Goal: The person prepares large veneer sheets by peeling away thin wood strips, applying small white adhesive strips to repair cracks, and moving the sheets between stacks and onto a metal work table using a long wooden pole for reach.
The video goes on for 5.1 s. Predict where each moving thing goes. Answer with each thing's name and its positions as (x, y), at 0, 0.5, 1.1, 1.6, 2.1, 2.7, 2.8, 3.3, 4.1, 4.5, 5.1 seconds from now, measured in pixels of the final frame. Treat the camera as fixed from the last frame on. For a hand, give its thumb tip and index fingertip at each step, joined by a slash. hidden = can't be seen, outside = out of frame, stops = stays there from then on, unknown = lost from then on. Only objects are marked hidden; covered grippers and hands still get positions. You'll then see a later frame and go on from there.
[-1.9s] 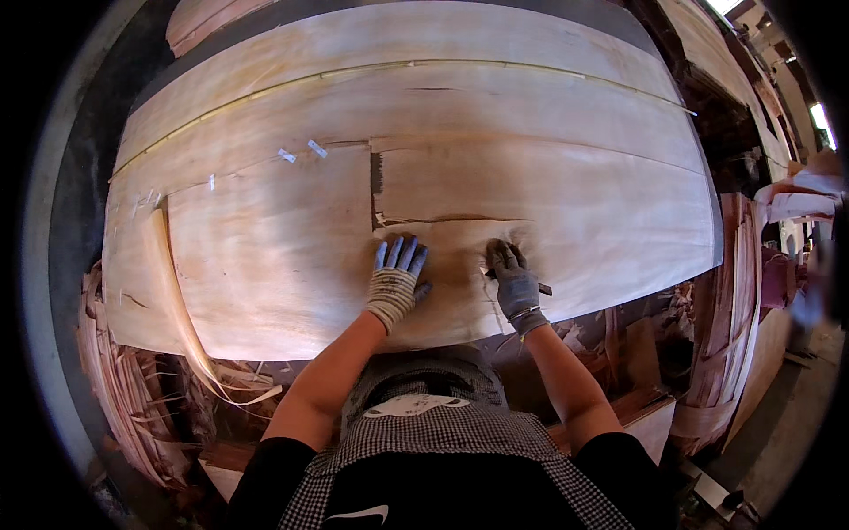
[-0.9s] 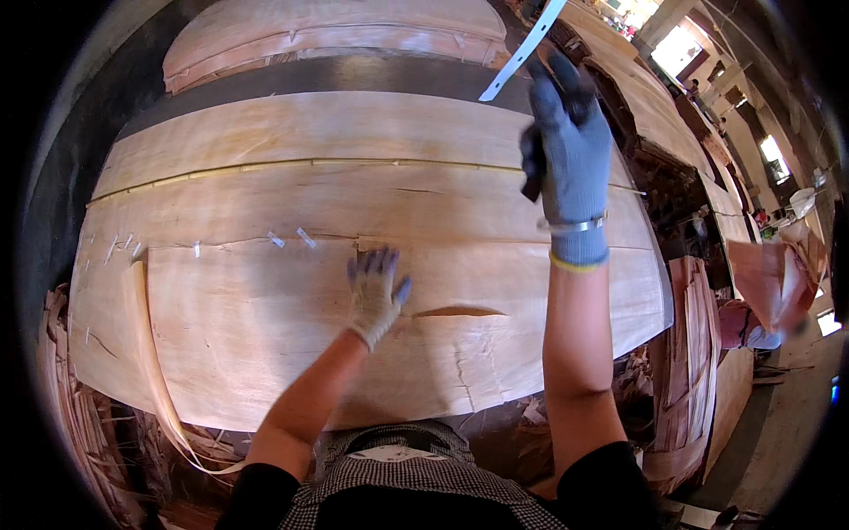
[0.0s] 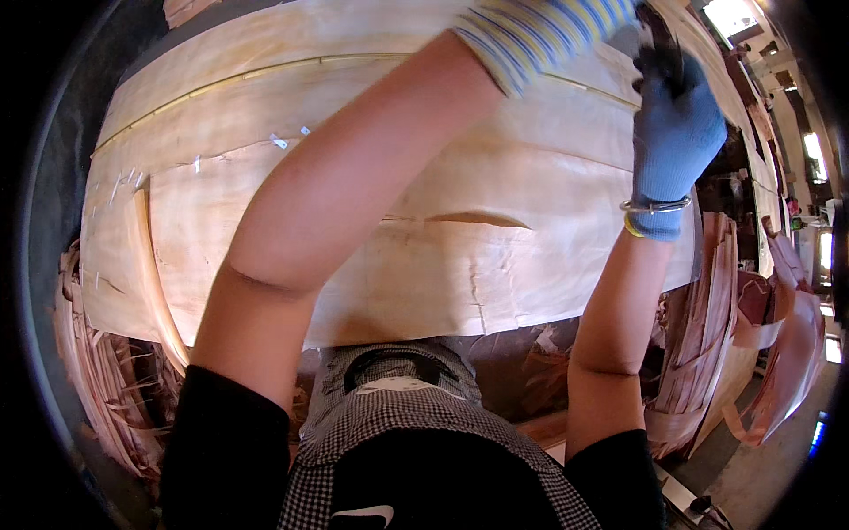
small dark knife: (663, 50) (506, 241) (496, 240) (481, 300) (419, 289) (458, 302) (462, 282) (439, 200) (429, 128) (456, 170) (312, 183)
long frayed veneer strip: (153, 285) (153, 285) (153, 285) (138, 282) (82, 213) (298, 166) (313, 170) (325, 187) (314, 169) (311, 185) (292, 193)
left hand: outside (446, 253)/(439, 208) (448, 242)/(451, 211) (185, 299)/(164, 308) (123, 238)/(117, 223) (343, 204)/(340, 162) (341, 204)/(340, 166) (351, 240)/(345, 213) (380, 196)/(372, 163) (299, 185)/(287, 164) (291, 181)/(280, 160)
right hand: (655, 70)/(655, 57) (492, 236)/(490, 237) (487, 247)/(497, 253) (471, 303)/(477, 307) (409, 293)/(417, 292) (448, 299)/(450, 300) (453, 281)/(456, 280) (432, 206)/(442, 182) (426, 137)/(428, 126) (450, 167)/(454, 178) (315, 190)/(319, 183)

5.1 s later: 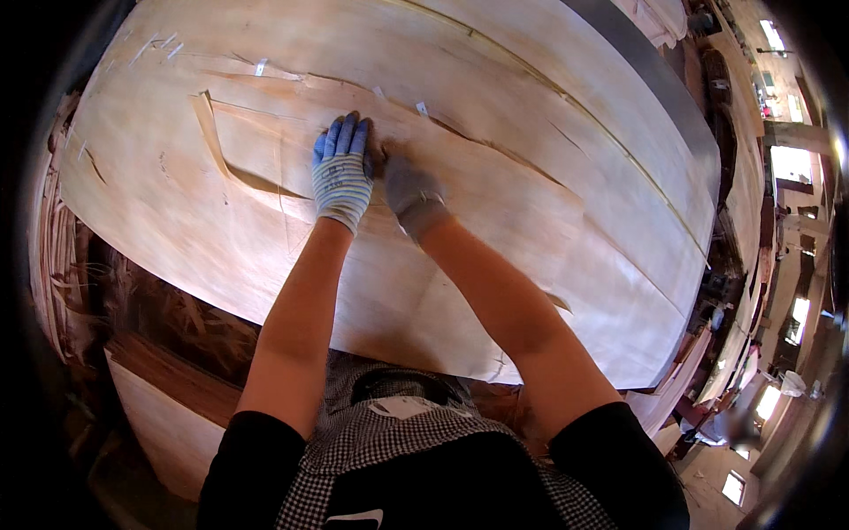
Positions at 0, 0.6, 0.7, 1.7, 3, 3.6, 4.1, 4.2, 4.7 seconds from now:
small dark knife: (387, 162) (502, 262) (524, 264) (454, 149) (523, 368) (479, 253) (463, 242) (478, 260) (743, 296)
long frayed veneer strip: (371, 172) (398, 168) (394, 168) (382, 161) (346, 172) (251, 214) stops
left hand: (367, 150)/(366, 120) (446, 207)/(447, 176) (446, 207)/(447, 176) (453, 177)/(440, 137) (450, 176)/(440, 159) (344, 372)/(347, 354) (237, 389)/(235, 389) (221, 375)/(221, 378) (310, 231)/(316, 194)
right hand: (390, 173)/(394, 165) (513, 269)/(506, 259) (532, 271)/(527, 260) (461, 153)/(466, 145) (517, 376)/(520, 364) (488, 268)/(495, 254) (488, 259)/(492, 254) (479, 269)/(483, 264) (778, 280)/(763, 253)

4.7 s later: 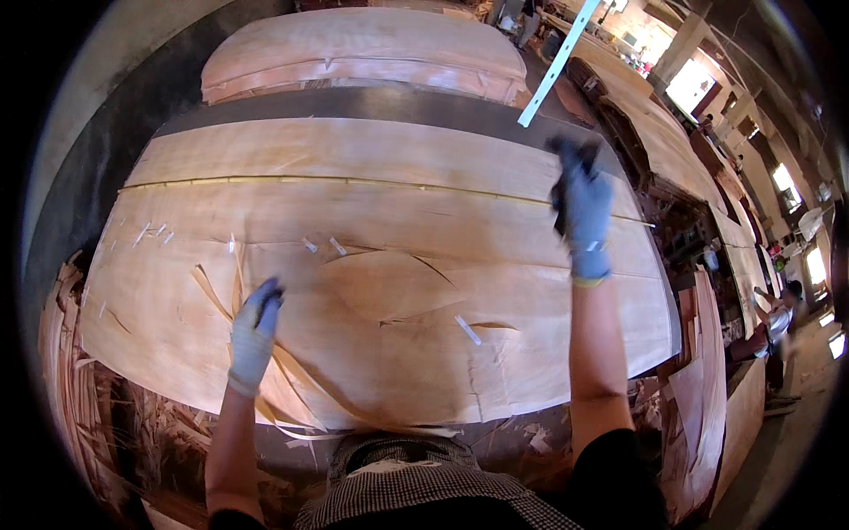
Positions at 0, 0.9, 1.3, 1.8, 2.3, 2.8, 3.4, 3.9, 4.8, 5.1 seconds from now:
small dark knife: (562, 192) (552, 206) (436, 291) (348, 274) (432, 306) (427, 333) (488, 313) (493, 296) (448, 242) (436, 258)
hanging perforated white tape: (560, 60) (551, 116) (624, 112) stops
small white tape strip: hidden hidden (413, 284) (330, 276) (323, 275) (316, 274) stops
left hand: (275, 304)/(275, 285) (555, 157)/(532, 147) (325, 238)/(328, 238) (323, 290)/(322, 272) (340, 293)/(339, 275) (401, 352)/(405, 325) (456, 328)/(461, 308) (427, 296)/(429, 273) (412, 284)/(413, 258) (411, 285)/(410, 259)
right hand: (565, 152)/(553, 155) (541, 210)/(536, 200) (418, 293)/(414, 293) (337, 284)/(340, 287) (415, 310)/(416, 315) (417, 341)/(420, 341) (477, 316)/(477, 321) (485, 299)/(483, 304) (433, 246)/(433, 251) (426, 264)/(426, 271)

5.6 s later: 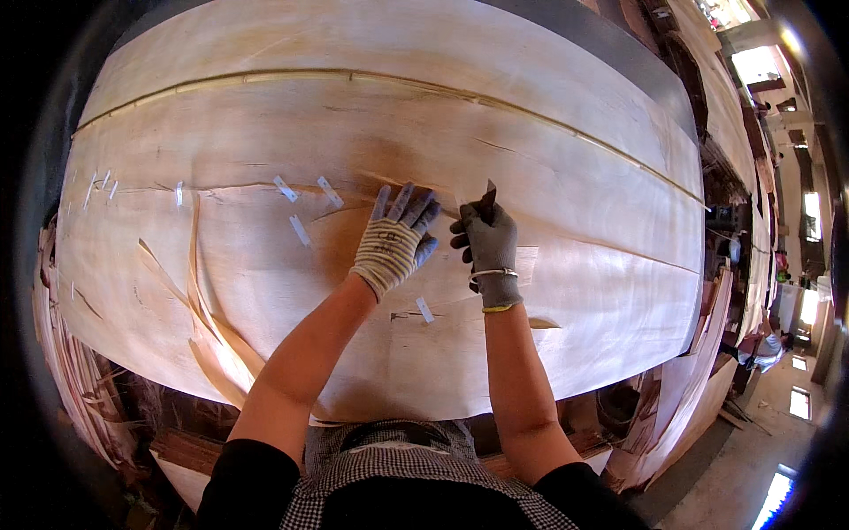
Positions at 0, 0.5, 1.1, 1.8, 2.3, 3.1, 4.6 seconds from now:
small dark knife: (487, 201) (462, 204) (522, 249) (395, 423) (255, 484) (88, 349) hidden
long frayed veneer strip: (212, 331) (212, 331) (228, 344) (236, 440) (212, 479) (209, 494) hidden
left hand: (432, 243)/(435, 205) (436, 240)/(443, 203) (249, 337)/(209, 331) (254, 436)/(248, 429) (243, 477)/(234, 474) (225, 495)/(224, 493) (70, 176)/(76, 173)
right hand: (463, 208)/(460, 212) (451, 212)/(461, 212) (522, 249)/(521, 235) (406, 430)/(395, 423) (260, 487)/(250, 480) (89, 352)/(88, 346) unknown

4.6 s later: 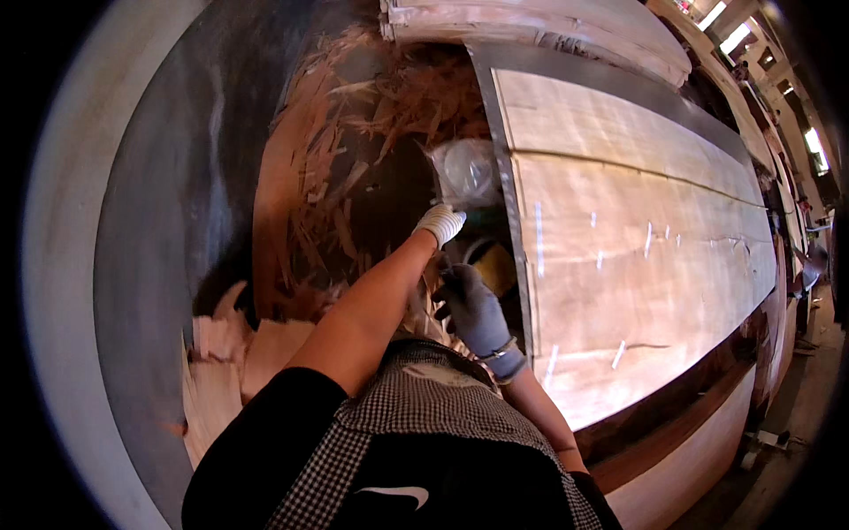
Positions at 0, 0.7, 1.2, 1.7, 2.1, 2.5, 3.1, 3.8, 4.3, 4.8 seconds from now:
bamboo pole: (670, 176) (670, 176) (670, 176) (670, 176) (670, 176) (670, 176) (670, 176) (659, 170) (648, 189) (582, 129)
small dark knife: (446, 276) (364, 101) (422, 46) (439, 27) (435, 29) (437, 30) (459, 45) (531, 165) (514, 213) (441, 219)
left hand: (463, 215)/(455, 215) (416, 105)/(411, 117) (465, 79)/(458, 85) (496, 85)/(489, 87) (498, 97)/(495, 100) (502, 95)/(498, 97) (516, 110)/(512, 111) (389, 100)/(384, 105) (404, 122)/(403, 125) (475, 116)/(481, 120)
right hand: (451, 295)/(452, 273) (373, 110)/(371, 98) (422, 53)/(425, 45) (430, 34)/(439, 30) (423, 37)/(432, 33) (424, 37)/(432, 35) (444, 49)/(453, 47) (530, 173)/(537, 176) (528, 204)/(526, 204) (440, 209)/(449, 212)

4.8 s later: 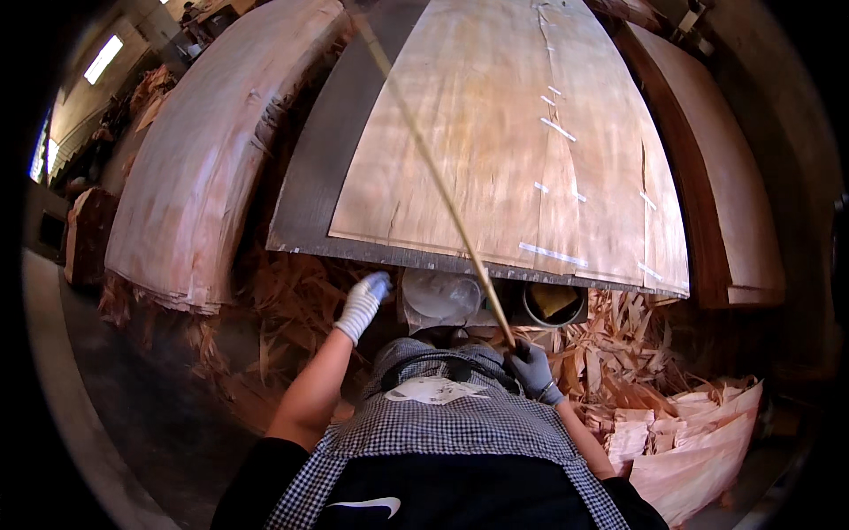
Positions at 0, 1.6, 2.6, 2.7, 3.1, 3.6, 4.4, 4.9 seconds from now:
large veneer sheet: (511, 139) (540, 137) (721, 197) (724, 198) (744, 203) (764, 210) (751, 197) (745, 207)
bamboo pole: (431, 166) (550, 276) hidden hidden hidden hidden hidden hidden
small dark knife: (515, 355) (534, 303) (762, 347) (765, 346) (789, 327) (817, 298) (792, 293) (776, 313)
left hand: (379, 284)/(382, 276) (397, 225)/(401, 228) (693, 278)/(690, 281) (696, 280)/(694, 282) (732, 267)/(728, 275) (692, 281)/(691, 287) (715, 282)/(711, 282) (713, 299)/(706, 297)
right hand: (505, 355)/(505, 345) (542, 306)/(538, 315) (768, 326)/(765, 327) (771, 326)/(768, 328) (793, 311)/(790, 313) (813, 289)/(812, 290) (790, 288)/(790, 289) (775, 310)/(775, 310)

